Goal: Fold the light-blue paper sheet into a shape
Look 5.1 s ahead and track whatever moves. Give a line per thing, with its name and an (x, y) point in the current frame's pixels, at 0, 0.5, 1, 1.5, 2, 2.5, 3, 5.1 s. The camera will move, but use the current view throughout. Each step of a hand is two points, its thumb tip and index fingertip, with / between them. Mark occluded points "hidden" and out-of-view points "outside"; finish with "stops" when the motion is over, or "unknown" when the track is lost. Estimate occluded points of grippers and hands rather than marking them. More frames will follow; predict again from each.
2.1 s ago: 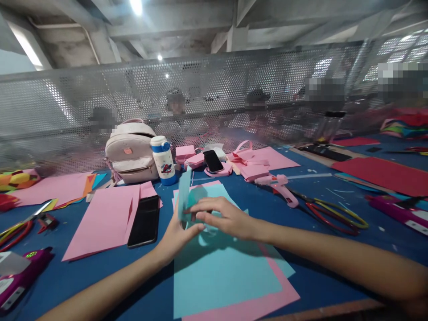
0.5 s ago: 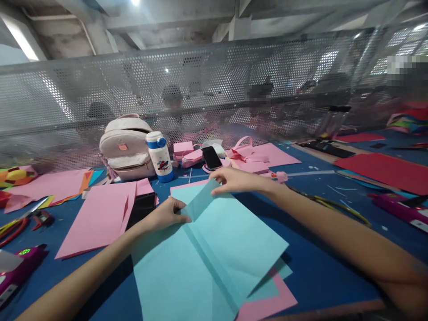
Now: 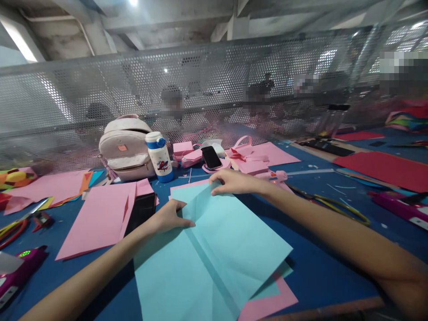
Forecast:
creased light-blue paper sheet: (209, 243) (208, 221) (212, 235) (221, 246) (231, 237) (222, 212) (209, 221) (207, 242)
left hand: (195, 225)/(189, 221) (187, 199)/(185, 200) (192, 208)/(189, 207) (194, 211)/(199, 204) (194, 215)/(201, 211) (185, 202)/(187, 197) (182, 195)/(184, 199) (184, 211)/(191, 210)
right hand: (212, 194)/(216, 192) (217, 158)/(205, 170) (211, 208)/(200, 203) (203, 205)/(205, 209) (214, 201)/(218, 201) (231, 163)/(240, 170) (213, 229)/(199, 198) (213, 179)/(222, 186)

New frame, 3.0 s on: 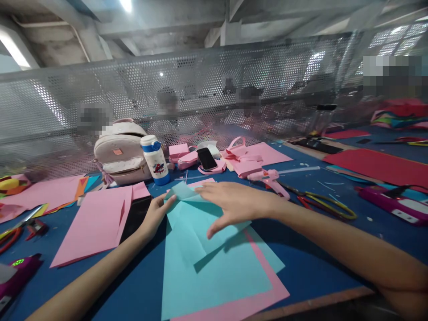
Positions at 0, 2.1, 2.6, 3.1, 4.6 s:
creased light-blue paper sheet: (204, 221) (203, 241) (204, 245) (211, 252) (209, 251)
left hand: (178, 196)/(180, 201) (180, 212)/(187, 211) (188, 212)/(189, 209) (202, 203)/(191, 216) (197, 202)/(197, 212)
right hand: (207, 228)/(194, 198) (207, 180)/(217, 187) (209, 188)/(212, 190) (207, 191)/(203, 191) (208, 194)/(205, 191)

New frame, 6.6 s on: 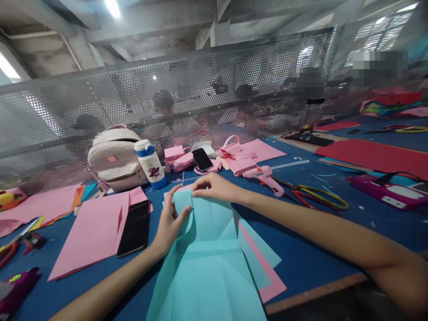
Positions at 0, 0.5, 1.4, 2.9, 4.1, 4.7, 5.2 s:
creased light-blue paper sheet: (207, 257) (207, 257) (206, 255) (208, 265) (226, 254) (199, 201) (201, 206)
left hand: (191, 204)/(180, 185) (190, 209)/(179, 186) (189, 201)/(185, 206) (197, 208)/(193, 218) (198, 212)/(189, 221) (178, 196)/(174, 204) (180, 198)/(177, 205)
right hand: (192, 195)/(191, 196) (191, 197)/(191, 196) (194, 189)/(195, 190) (191, 208)/(189, 207) (200, 186)/(199, 185) (188, 198)/(202, 199) (191, 212)/(198, 212)

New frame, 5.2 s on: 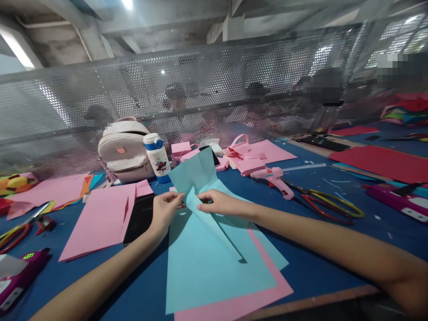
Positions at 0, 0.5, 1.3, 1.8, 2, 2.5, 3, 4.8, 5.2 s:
creased light-blue paper sheet: (209, 203) (209, 203) (220, 209) (224, 212) (224, 213) (226, 219) (227, 219) (183, 241) (190, 216)
left hand: (188, 193)/(184, 200) (191, 195)/(189, 197) (194, 201)/(198, 192) (196, 203)/(200, 194) (196, 204)/(201, 196) (197, 207)/(202, 204) (197, 208)/(201, 210) (180, 184)/(184, 188) unknown
right hand: (198, 209)/(205, 209) (197, 201)/(206, 207) (198, 199)/(201, 206) (199, 198)/(210, 204) (199, 198)/(210, 206) (200, 202)/(205, 208) (200, 202)/(202, 205) (208, 208)/(211, 210) (213, 200)/(216, 205)

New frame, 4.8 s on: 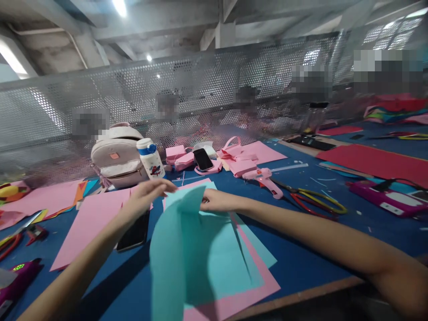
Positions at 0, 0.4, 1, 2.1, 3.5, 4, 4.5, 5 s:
creased light-blue paper sheet: (175, 243) (183, 218) (187, 217) (188, 216) (184, 218) (188, 214) (190, 214) (189, 210)
right hand: (200, 210)/(203, 211) (205, 201)/(208, 206) (216, 215)/(214, 216) (222, 212)/(215, 212) (213, 217)/(216, 218) (221, 212)/(217, 215) (216, 212)/(214, 212) (216, 210)/(215, 214)

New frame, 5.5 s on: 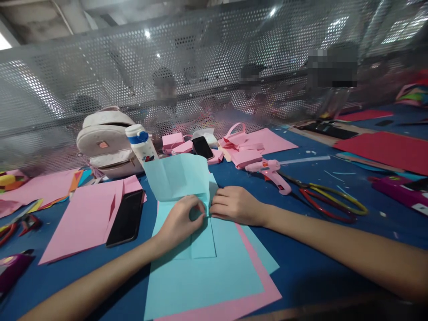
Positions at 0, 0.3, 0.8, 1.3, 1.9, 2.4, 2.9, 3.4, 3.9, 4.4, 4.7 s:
creased light-blue paper sheet: (184, 203) (185, 202) (190, 206) (189, 209) (190, 216) stops
left hand: (202, 215)/(204, 215) (209, 214)/(205, 214) (201, 202)/(197, 209) (210, 217)/(210, 213) (211, 218)/(218, 222) (211, 221)/(215, 222) (212, 220)/(215, 222) (217, 226)/(220, 224) (216, 227)/(221, 224) (209, 218)/(216, 221) (207, 217)/(217, 221)
right hand: (211, 214)/(213, 211) (211, 212)/(213, 211) (211, 209)/(215, 195) (214, 209)/(217, 200) (214, 210)/(217, 209) (213, 213)/(216, 213) stops

